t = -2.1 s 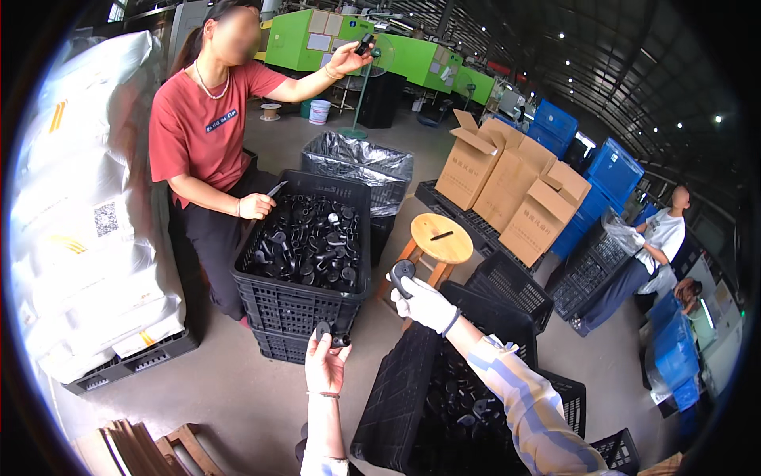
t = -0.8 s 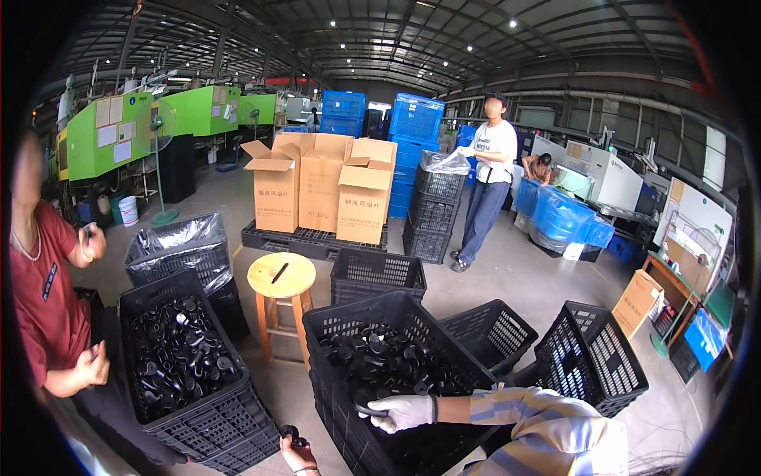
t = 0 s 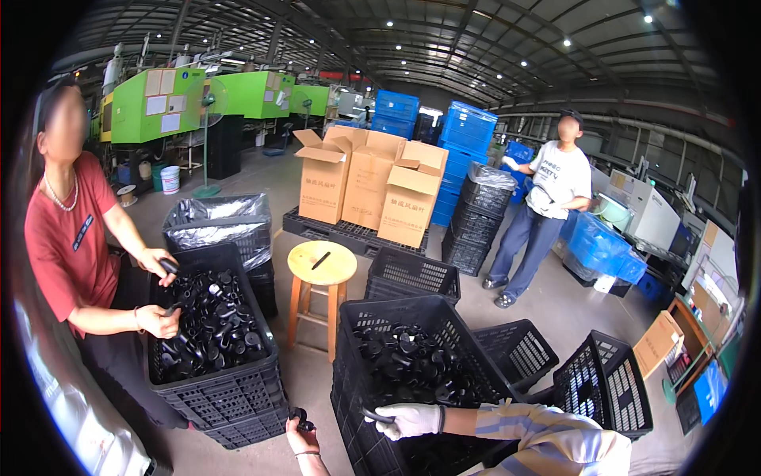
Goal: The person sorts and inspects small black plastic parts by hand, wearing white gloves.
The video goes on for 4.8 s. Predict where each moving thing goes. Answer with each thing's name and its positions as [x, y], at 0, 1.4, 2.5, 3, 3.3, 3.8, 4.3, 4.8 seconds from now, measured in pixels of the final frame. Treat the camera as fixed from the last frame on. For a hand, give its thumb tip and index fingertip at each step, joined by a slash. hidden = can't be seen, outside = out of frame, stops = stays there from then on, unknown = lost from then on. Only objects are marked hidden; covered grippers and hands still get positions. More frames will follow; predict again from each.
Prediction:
black plastic caster part: [300, 418] [297, 413] [299, 413] [299, 413] [297, 412] [294, 416] [283, 412] [284, 409]
black plastic caster part: [378, 416] [373, 417] [380, 415] [381, 415] [381, 414] [339, 360] [243, 304] [223, 292]
left hand: [296, 418]/[293, 414] [291, 414]/[291, 410] [297, 414]/[294, 408] [297, 414]/[293, 408] [295, 413]/[290, 408] [293, 416]/[287, 409] [283, 413]/[278, 408] [285, 414]/[274, 404]
right hand: [377, 410]/[369, 423] [375, 411]/[367, 423] [383, 407]/[372, 420] [384, 408]/[372, 421] [384, 407]/[372, 421] [347, 373]/[339, 376] [251, 317]/[241, 316] [231, 300]/[234, 300]

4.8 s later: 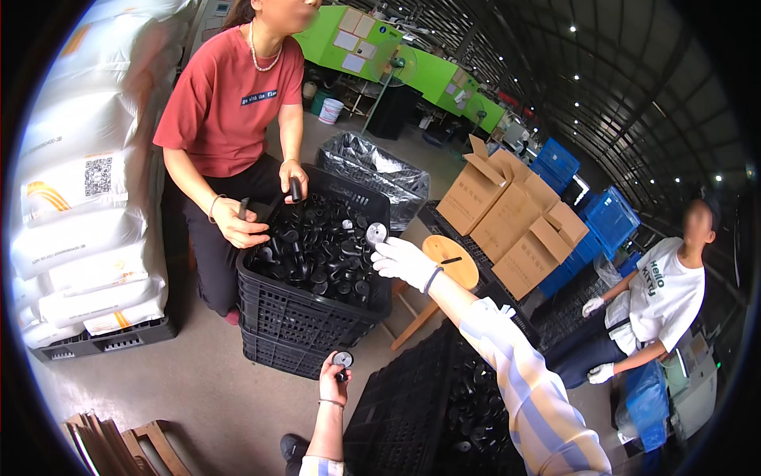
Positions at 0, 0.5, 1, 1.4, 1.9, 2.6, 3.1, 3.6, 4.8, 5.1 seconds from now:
black plastic caster part: [342, 362] [343, 357] [339, 350] [329, 341] [322, 340] [326, 335] [296, 329] [277, 309] [273, 311] [279, 313]
black plastic caster part: [377, 234] [391, 196] [395, 183] [390, 180] [392, 184] [353, 302] [332, 320] [302, 296] [370, 370] [367, 369]
left hand: [340, 367]/[336, 352] [342, 364]/[336, 349] [340, 361]/[331, 345] [328, 353]/[325, 339] [325, 354]/[312, 335] [321, 356]/[315, 341] [297, 346]/[295, 334] [280, 334]/[279, 319] [274, 334]/[274, 318] [281, 334]/[281, 318]
right hand: [381, 245]/[382, 247] [387, 206]/[391, 209] [392, 190]/[392, 196] [399, 177]/[389, 193] [397, 185]/[386, 201] [361, 309]/[351, 297] [349, 323]/[338, 315] [315, 303]/[309, 291] [377, 386]/[360, 380] [367, 384]/[357, 378]

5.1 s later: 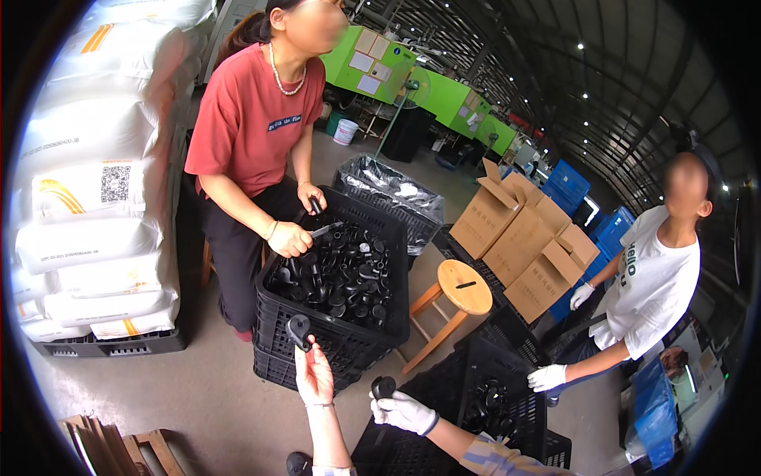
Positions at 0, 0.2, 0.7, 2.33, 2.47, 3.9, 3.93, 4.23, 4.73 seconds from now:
black plastic caster part: [298, 331] [307, 328] [277, 336] [309, 329] [309, 329] [309, 329] [309, 328] [336, 324] [444, 341]
black plastic caster part: [383, 388] [380, 373] [330, 328] [332, 356] [333, 364] [324, 362] [325, 358] [354, 317] [464, 331]
left hand: [300, 352]/[299, 336] [304, 351]/[303, 335] [282, 358]/[280, 342] [309, 352]/[314, 339] [309, 352]/[317, 340] [313, 352]/[309, 334] [313, 352]/[309, 334] [343, 348]/[333, 329] [431, 368]/[422, 345]
right hand: [382, 402]/[373, 396] [378, 380]/[381, 371] [332, 337]/[347, 330] [341, 355]/[333, 343] [343, 359]/[335, 347] [336, 358]/[333, 340] [336, 362]/[330, 343] [347, 336]/[338, 341] [472, 330]/[453, 341]

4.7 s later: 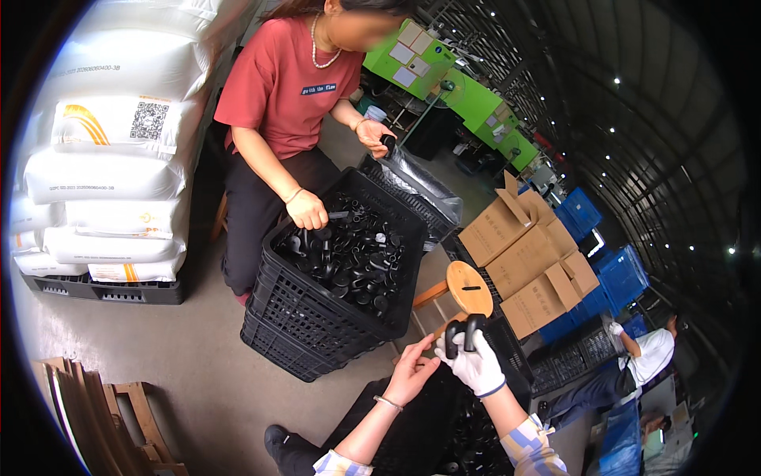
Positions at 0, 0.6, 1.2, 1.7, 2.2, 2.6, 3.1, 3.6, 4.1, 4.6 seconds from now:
black plastic caster part: [453, 337] outside hidden hidden hidden hidden hidden hidden hidden hidden
black plastic caster part: [473, 330] [562, 471] hidden hidden hidden hidden hidden hidden hidden hidden
thin dark trimming knife: hidden hidden hidden hidden hidden [475, 458] [506, 472] [503, 469] outside outside
black plastic caster part: hidden hidden hidden hidden hidden hidden hidden [426, 448] outside outside
left hand: [436, 361]/[430, 336] [438, 441]/[445, 409] [405, 427]/[422, 389] [411, 435]/[429, 394] [407, 428]/[426, 394] [404, 425]/[425, 392] [406, 448]/[423, 440] [432, 448]/[429, 440] outside outside
right hand: [481, 330]/[461, 338] [564, 464]/[552, 475] outside outside [402, 471]/[399, 468] [469, 459]/[465, 466] [508, 469]/[500, 463] [500, 467]/[495, 462] outside/[491, 475] outside

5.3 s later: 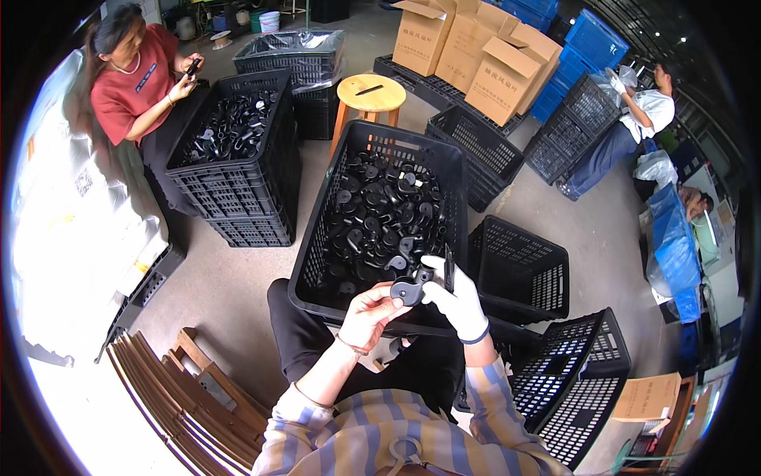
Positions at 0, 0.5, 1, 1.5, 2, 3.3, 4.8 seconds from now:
thin dark trimming knife: [449, 270] [439, 282] [436, 287] [437, 276] [423, 269] [438, 293] [422, 259]
black plastic caster part: [409, 290] [411, 290] [404, 288] [403, 287] [397, 268] [265, 158] [406, 252]
left hand: [398, 302]/[402, 289] [397, 306]/[392, 280] [403, 311]/[396, 278] [399, 306]/[389, 273] [389, 265]/[393, 259] [266, 166]/[263, 159] [409, 261]/[400, 251]
right hand: [427, 286]/[426, 262] [416, 298]/[418, 274] [428, 288]/[423, 264] [418, 293]/[416, 273] [411, 287]/[410, 275] [435, 283]/[433, 276] [410, 269]/[407, 263]

